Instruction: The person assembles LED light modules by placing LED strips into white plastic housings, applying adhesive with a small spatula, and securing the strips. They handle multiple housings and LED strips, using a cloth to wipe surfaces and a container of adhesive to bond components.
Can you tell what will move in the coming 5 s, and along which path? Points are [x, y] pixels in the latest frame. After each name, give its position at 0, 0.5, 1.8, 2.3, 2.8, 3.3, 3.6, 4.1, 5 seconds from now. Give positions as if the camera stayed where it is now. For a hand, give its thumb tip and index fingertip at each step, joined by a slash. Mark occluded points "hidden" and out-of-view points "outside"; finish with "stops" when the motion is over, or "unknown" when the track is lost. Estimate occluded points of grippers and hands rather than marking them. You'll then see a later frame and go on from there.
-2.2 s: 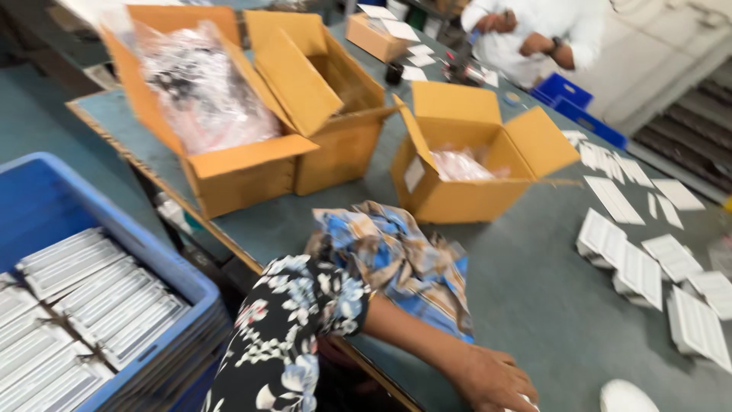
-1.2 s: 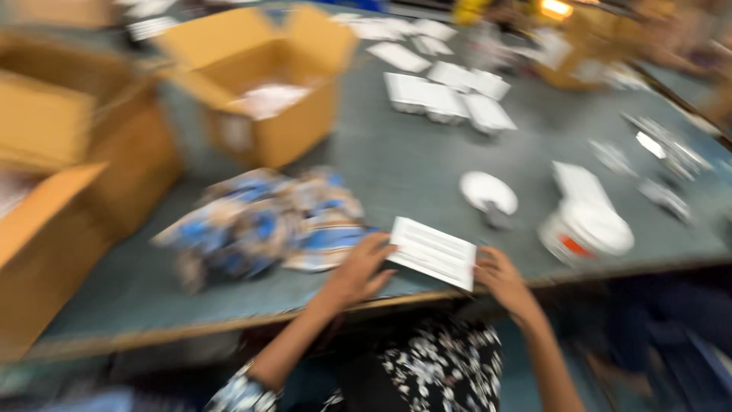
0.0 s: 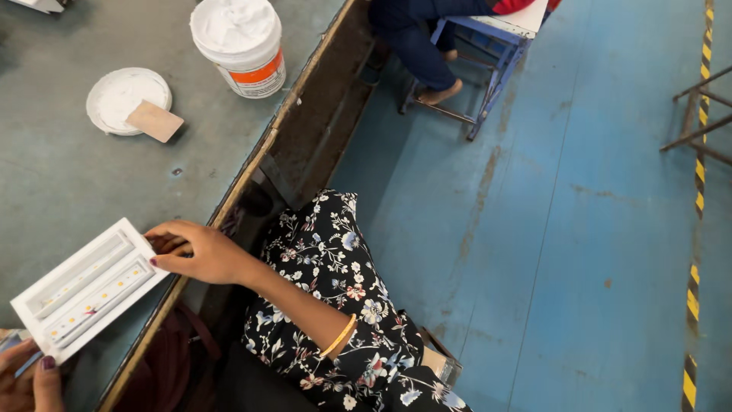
white light housing with fitted LED strips: [89, 292] [138, 285] [138, 282] [138, 280] [137, 280] [143, 278] [178, 287] [175, 288] [169, 275]
blue and beige plaid cloth: [11, 341] [11, 341] [11, 341] [11, 341] [11, 341] [11, 341] [11, 341] [11, 341] outside
left hand: [52, 332]/[35, 323] [90, 336]/[77, 323] [122, 351]/[114, 322] [150, 340]/[128, 318] [153, 333]/[133, 306] [162, 332]/[140, 303] [176, 341]/[152, 313] [171, 348]/[151, 317] outside
right hand: [147, 262]/[140, 231] [216, 262]/[212, 250] [205, 268]/[176, 260] [191, 292]/[169, 270] [237, 270]/[238, 262] [239, 312]/[249, 312] [230, 308]/[233, 316] [244, 281]/[243, 275] [213, 245]/[215, 261]

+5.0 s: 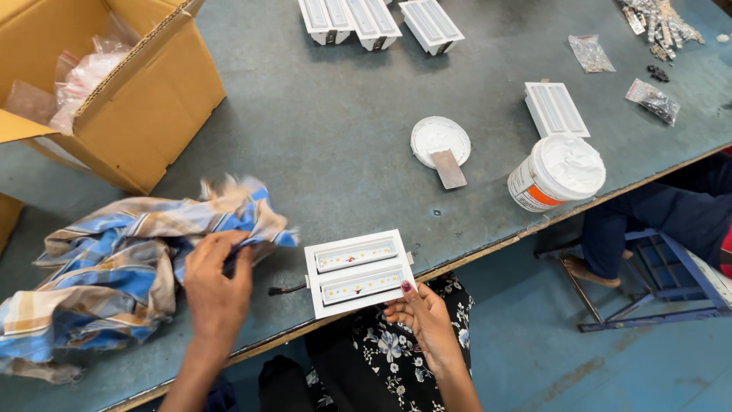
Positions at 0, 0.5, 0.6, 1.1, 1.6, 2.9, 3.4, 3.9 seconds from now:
white light housing with fitted LED strips: [359, 272] [378, 274] [376, 274] [360, 271] [355, 272] [634, 247] outside outside
blue and beige plaid cloth: [143, 263] [222, 267] [223, 265] [207, 269] [176, 283] [273, 205] stops
left hand: [257, 252]/[252, 238] [376, 287]/[387, 272] [368, 293]/[374, 281] [323, 308]/[333, 291] [256, 308]/[273, 286] unknown
right hand: [408, 284]/[391, 289] [402, 288]/[392, 287] [400, 286]/[390, 286] [397, 282]/[385, 289] [398, 277]/[396, 282] [654, 313]/[632, 286] [704, 162]/[699, 157] [631, 121]/[634, 119]

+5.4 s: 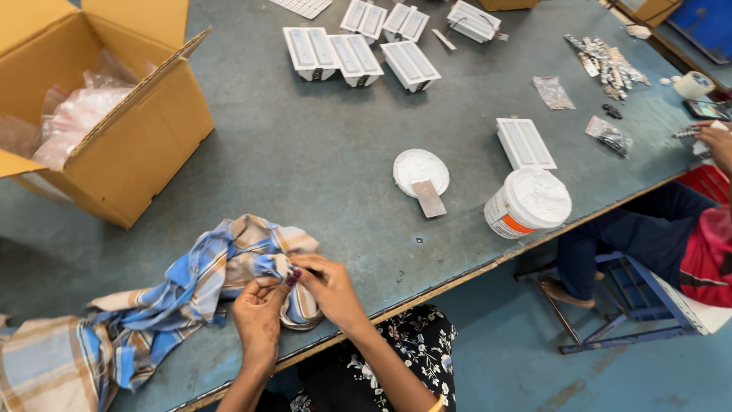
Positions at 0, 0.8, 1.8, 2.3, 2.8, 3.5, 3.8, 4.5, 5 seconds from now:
blue and beige plaid cloth: [183, 300] [197, 267] hidden hidden hidden [172, 286] [166, 292] [142, 274] [141, 275]
white light housing with loose wires: [474, 22] [474, 22] [471, 16] [476, 22] [489, 30] [406, 232] [385, 258] [375, 266] [362, 276]
white wired LED strip: [444, 40] [444, 40] [444, 40] [445, 45] [444, 24] [370, 319] [317, 298] [303, 302] [276, 280]
white wired LED strip: hidden hidden hidden [511, 46] hidden hidden hidden [433, 299] [385, 342]
left hand: [295, 263]/[287, 261] [285, 256]/[284, 237] unknown
right hand: [291, 266]/[286, 260] [285, 256]/[279, 248] [475, 30]/[477, 13] [471, 36]/[479, 13] [475, 42]/[496, 24] [422, 272]/[434, 234] [382, 295]/[394, 265] [430, 261]/[426, 243] [414, 297]/[408, 298]

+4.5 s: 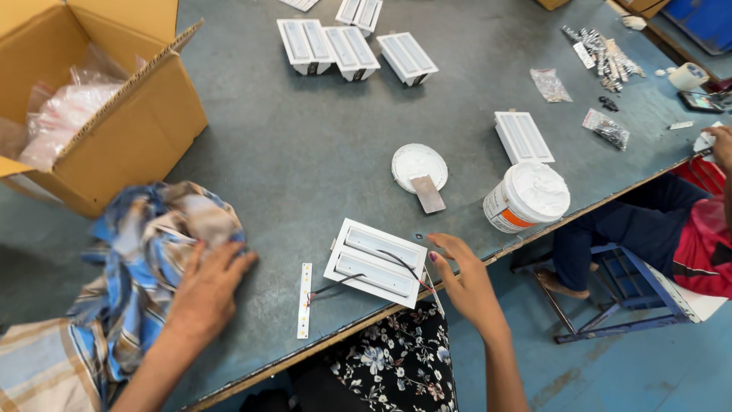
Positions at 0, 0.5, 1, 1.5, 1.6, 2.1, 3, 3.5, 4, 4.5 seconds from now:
white light housing with loose wires: [376, 262] [362, 273] [358, 282] [368, 295] [369, 295] [369, 268] [343, 303] [348, 288] [335, 285] [336, 285]
white wired LED strip: [304, 300] [277, 278] [317, 222] [279, 323] [276, 306] [306, 302] outside [323, 402] [254, 365] [255, 362]
white wired LED strip: [435, 294] [387, 338] [348, 348] [403, 359] [402, 358] [429, 280] [327, 277] [396, 259] [370, 223] [352, 229]
left hand: [234, 287]/[258, 251] [348, 312]/[328, 286] [339, 293]/[329, 276] [349, 316]/[332, 300] [340, 319]/[310, 289] [333, 311]/[333, 263] [357, 357]/[362, 303] [335, 335]/[352, 282] [324, 316]/[338, 271] [321, 315]/[337, 270]
right hand: [431, 257]/[426, 239] [414, 292]/[409, 293] [383, 345]/[384, 324] [415, 313]/[410, 302] [416, 310]/[410, 302] [401, 240]/[396, 235] [364, 342]/[358, 274] [361, 342]/[357, 333] [336, 319]/[333, 308] [340, 315]/[337, 309]

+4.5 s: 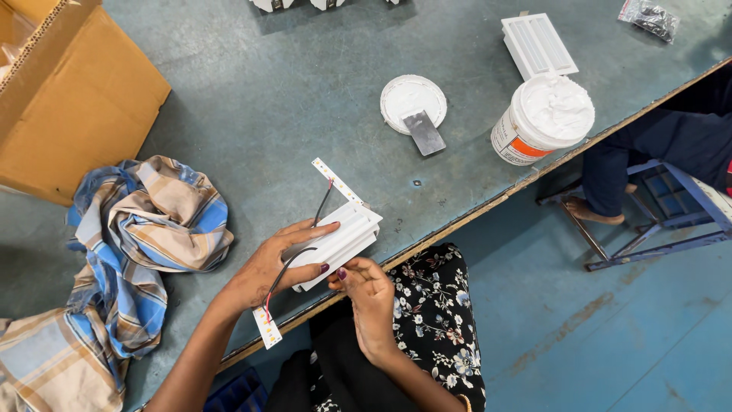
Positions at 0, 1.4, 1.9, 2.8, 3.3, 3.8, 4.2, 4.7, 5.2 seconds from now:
white light housing with loose wires: [332, 244] [334, 246] [346, 256] [338, 251] stops
white wired LED strip: [265, 324] [281, 271] [349, 296] [335, 278] [341, 253] [345, 249] [340, 249] [341, 267] [356, 251]
white wired LED strip: [339, 183] [337, 189] [366, 185] [349, 183] stops
left hand: [321, 274]/[334, 227] [328, 282]/[340, 241] [333, 289]/[358, 257] [331, 276]/[343, 261] [330, 261]/[335, 254] [328, 260]/[335, 247] [332, 260]/[323, 239] [330, 280]/[337, 258] [347, 275]/[346, 258]
right hand: [344, 272]/[341, 266] [347, 294]/[351, 291] [353, 307]/[359, 303] [370, 267]/[354, 252] [366, 244]/[365, 246] [366, 248]/[359, 245] [365, 265]/[362, 250] [362, 266]/[362, 249] [369, 263]/[354, 242]

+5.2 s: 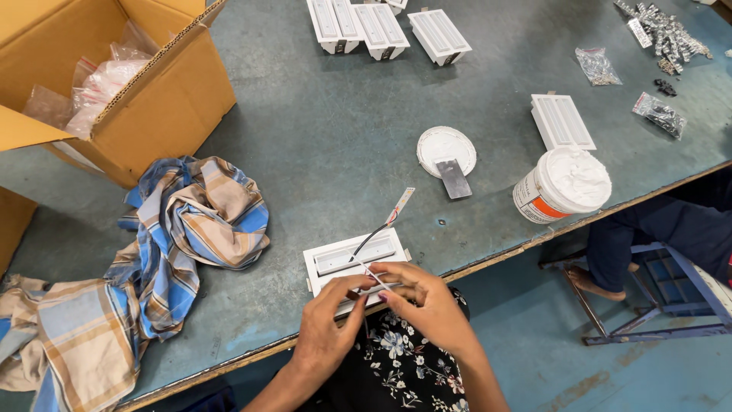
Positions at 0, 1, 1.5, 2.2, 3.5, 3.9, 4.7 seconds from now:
white wired LED strip: [375, 277] [363, 277] [367, 275] [365, 291] [356, 295] stops
small flat metal spatula: [453, 179] [453, 179] [453, 179] [453, 179] [453, 179] [455, 182] [611, 180]
left hand: [363, 298]/[365, 281] [371, 292]/[349, 247] [367, 285]/[354, 248] [359, 293]/[366, 283] [343, 311]/[343, 280] [341, 309]/[343, 281] [339, 306]/[345, 275]
right hand: [386, 291]/[374, 268] [382, 278]/[374, 275] [391, 290]/[389, 261] [394, 295]/[387, 274] [395, 305]/[392, 291] [441, 197]/[473, 178] [604, 179]/[600, 164]

